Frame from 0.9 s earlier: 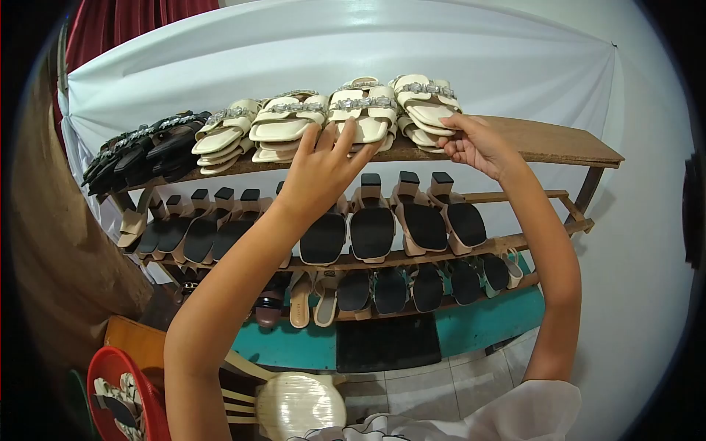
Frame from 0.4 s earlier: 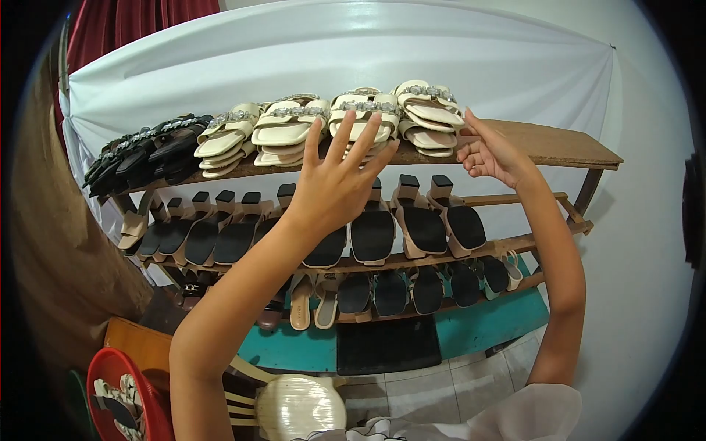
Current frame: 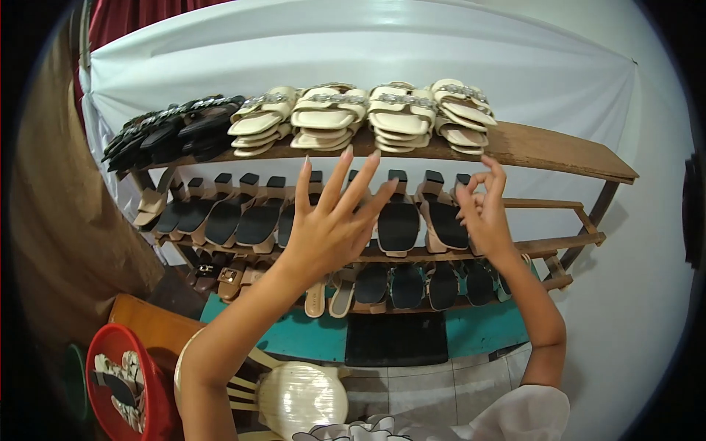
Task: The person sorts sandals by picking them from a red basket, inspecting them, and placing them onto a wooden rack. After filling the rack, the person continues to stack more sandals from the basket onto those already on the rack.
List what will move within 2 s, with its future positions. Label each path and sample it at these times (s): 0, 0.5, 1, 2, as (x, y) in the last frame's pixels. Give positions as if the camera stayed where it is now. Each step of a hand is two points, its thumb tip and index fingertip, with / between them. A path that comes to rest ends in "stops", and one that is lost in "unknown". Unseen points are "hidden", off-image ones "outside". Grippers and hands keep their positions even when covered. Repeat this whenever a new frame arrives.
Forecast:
left hand: (367, 216)/(392, 185) (243, 306)/(242, 280) (162, 365)/(143, 343) (123, 425)/(117, 428)
right hand: (460, 190)/(483, 161) (327, 279)/(334, 231) (208, 351)/(194, 319) (157, 415)/(139, 402)

